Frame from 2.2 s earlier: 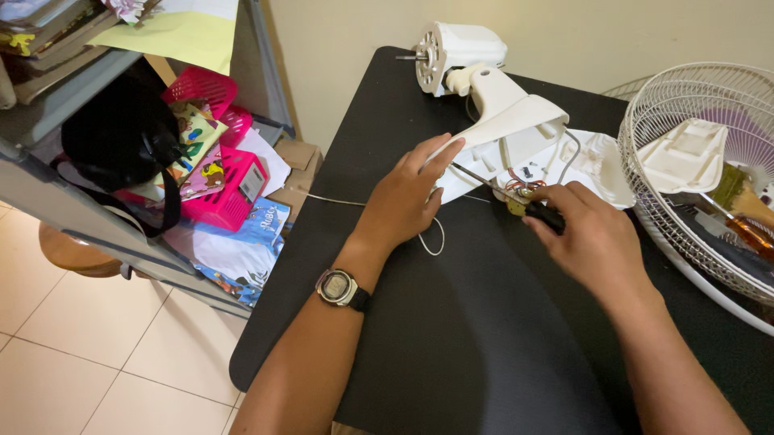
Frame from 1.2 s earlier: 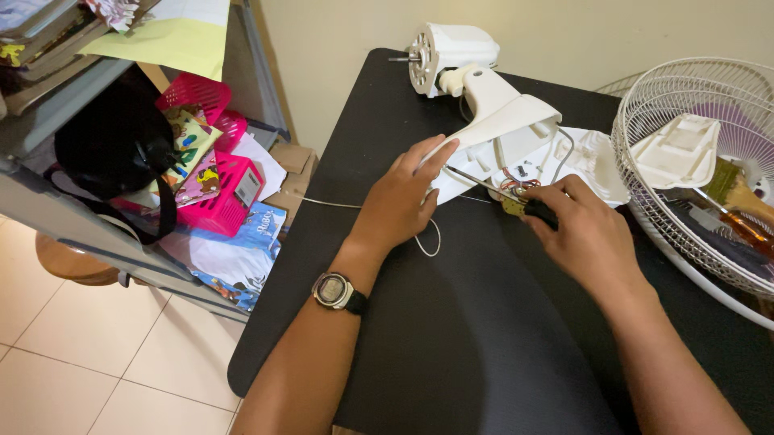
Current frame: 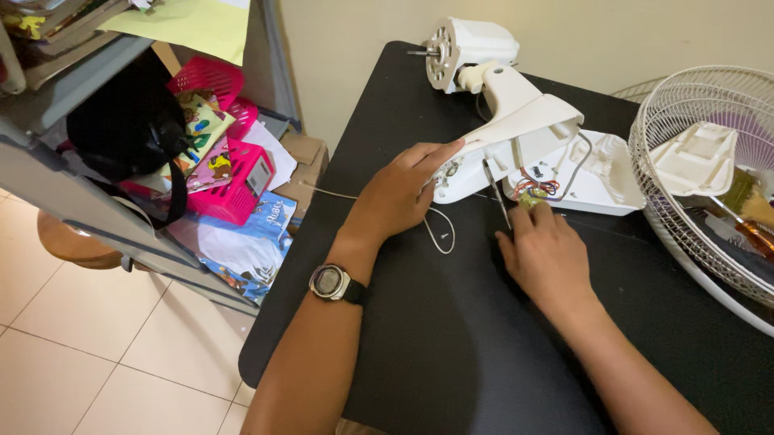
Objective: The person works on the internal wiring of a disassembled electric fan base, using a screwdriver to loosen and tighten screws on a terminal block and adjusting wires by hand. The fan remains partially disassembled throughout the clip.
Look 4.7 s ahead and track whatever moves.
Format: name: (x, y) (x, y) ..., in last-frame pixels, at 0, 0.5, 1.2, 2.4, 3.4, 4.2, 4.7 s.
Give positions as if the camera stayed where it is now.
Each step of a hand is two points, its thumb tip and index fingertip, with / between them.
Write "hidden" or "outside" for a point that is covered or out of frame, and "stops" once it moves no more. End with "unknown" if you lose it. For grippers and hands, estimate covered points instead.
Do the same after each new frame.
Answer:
black and red screwdriver: (508, 222) (485, 200) (514, 250) stops
white fan base with motor: (513, 110) (514, 109) (518, 108) (535, 105) stops
yellow-green terminal block with wires: (532, 201) (532, 201) hidden hidden hidden (557, 183) (549, 174)
left hand: (427, 185)/(460, 139) (435, 182)/(460, 138) (436, 182)/(461, 138) (468, 187)/(506, 159) (536, 173)/(572, 150) (534, 197)/(553, 176) (534, 184)/(546, 168)
right hand: (501, 236)/(518, 217) (455, 243)/(453, 239) (474, 223)/(474, 214) (523, 219)/(523, 208) (579, 207)/(582, 198) (586, 228)/(590, 224) (575, 218)/(570, 210)

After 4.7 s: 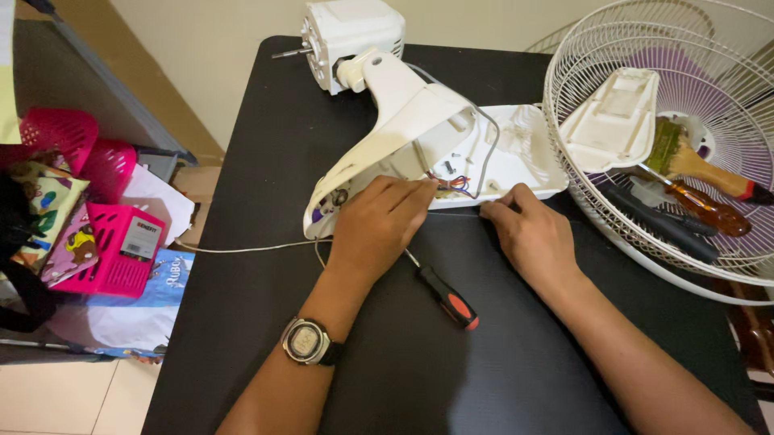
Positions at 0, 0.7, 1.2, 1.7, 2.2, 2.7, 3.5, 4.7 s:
yellow-green terminal block with wires: (437, 191) (447, 198) (445, 201) (445, 200) (436, 182) (432, 179) (444, 181) (433, 170)
left hand: (425, 203)/(432, 185) (430, 210)/(438, 189) (429, 212)/(437, 192) (428, 212)/(433, 193) (421, 193)/(423, 170) (420, 193)/(416, 164) (433, 189)/(430, 172) (425, 180)/(424, 165)
right hand: (493, 217)/(485, 209) (507, 220)/(506, 202) (480, 226)/(488, 207) (491, 219)/(487, 206) (489, 213)/(478, 200) (485, 216)/(480, 209) (484, 219)/(484, 210) (452, 167)/(451, 156)

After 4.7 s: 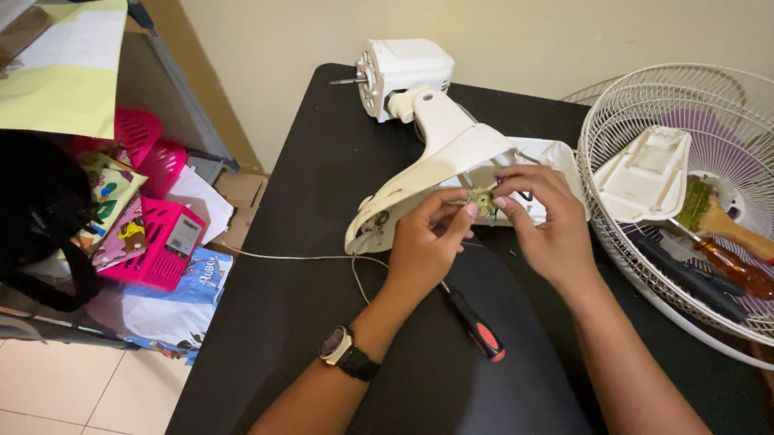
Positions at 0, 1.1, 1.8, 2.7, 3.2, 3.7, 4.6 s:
yellow-green terminal block with wires: (481, 202) (475, 210) (472, 212) (448, 210) (449, 210) (453, 209) (462, 205)
left hand: (472, 211)/(471, 196) (463, 208)/(455, 208) (460, 211)/(449, 210) (442, 203)/(436, 194) (442, 204)/(438, 197) (439, 203)/(438, 189) (449, 216)/(455, 189)
right hand: (500, 201)/(501, 191) (488, 213)/(488, 199) (482, 219)/(485, 203) (466, 219)/(462, 204) (469, 219)/(464, 204) (477, 215)/(469, 200) (475, 204)/(476, 193)

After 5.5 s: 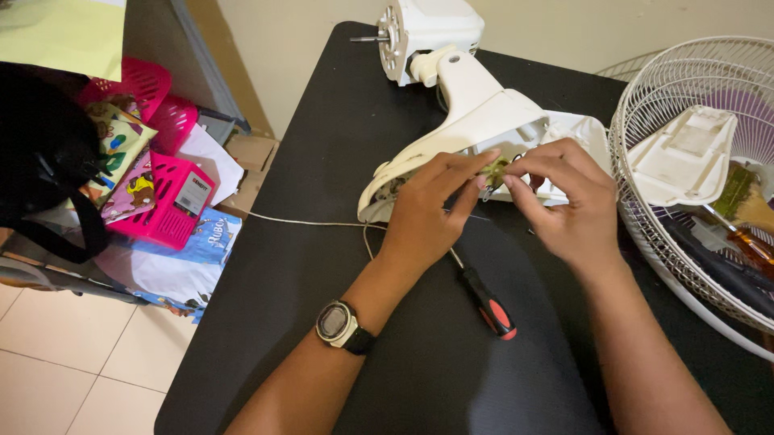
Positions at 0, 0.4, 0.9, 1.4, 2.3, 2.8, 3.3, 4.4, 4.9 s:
yellow-green terminal block with wires: (495, 172) (490, 173) (491, 172) (495, 171) (493, 176) (491, 176) (499, 179) stops
left hand: (482, 182)/(495, 149) (483, 184)/(496, 150) (487, 184)/(492, 153) (484, 183)/(493, 152) (485, 183)/(498, 152) (488, 184)/(497, 154) (490, 186)/(493, 161) stops
right hand: (510, 181)/(512, 168) (501, 176)/(505, 163) (502, 173)/(507, 161) (508, 172)/(514, 161) (503, 173)/(507, 162) (498, 174)/(507, 164) (500, 176)/(516, 153) (540, 231)/(540, 223) (558, 221)/(552, 211)

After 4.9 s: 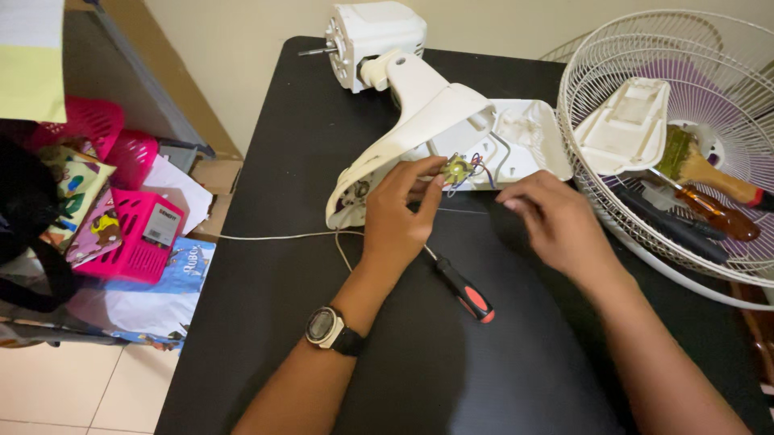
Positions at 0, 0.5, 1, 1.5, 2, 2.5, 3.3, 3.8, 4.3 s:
yellow-green terminal block with wires: (455, 170) (447, 161) (445, 162) (450, 164) (459, 167) (469, 176) (491, 178) (495, 173) (501, 164)
left hand: (440, 179)/(443, 156) (431, 174)/(430, 149) (431, 173)/(430, 152) (436, 176)/(436, 152) (446, 183)/(446, 159) (454, 185)/(454, 175) (484, 201)/(495, 188) (485, 195)/(499, 184) (487, 183)/(495, 175)
right hand: (513, 205)/(506, 196) (475, 175)/(475, 160) (465, 175)/(467, 159) (464, 175)/(475, 131) (471, 171)/(476, 154) (475, 183)/(478, 164) (507, 178)/(505, 161) (508, 176)/(509, 157) (509, 175)/(511, 150)

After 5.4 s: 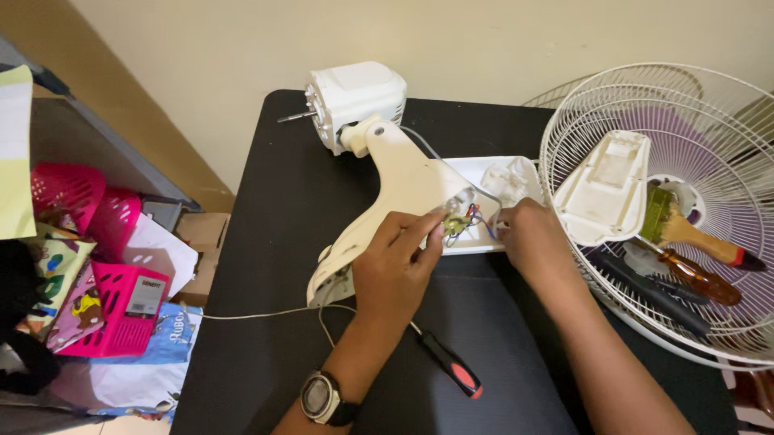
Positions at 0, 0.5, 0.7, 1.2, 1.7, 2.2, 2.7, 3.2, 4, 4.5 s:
yellow-green terminal block with wires: (453, 224) (452, 219) (451, 218) (447, 238) (443, 254) (456, 256) (456, 257) (452, 257) (451, 253) (460, 252)
left hand: (441, 230)/(441, 212) (441, 224)/(439, 206) (439, 224)/(438, 209) (438, 245)/(432, 229) (430, 263)/(426, 253) (446, 269)/(439, 258) (448, 270)/(439, 257) (442, 269)/(437, 257) (440, 265)/(432, 256) (455, 267)/(447, 252)
right hand: (500, 231)/(493, 225) (491, 233)/(499, 229) (500, 251)/(501, 244) (479, 249)/(480, 241) (476, 258)/(476, 250) (477, 256)/(477, 252) (472, 256)/(476, 250) (464, 251)/(474, 243) (471, 255)/(473, 245) (476, 250)/(473, 234)

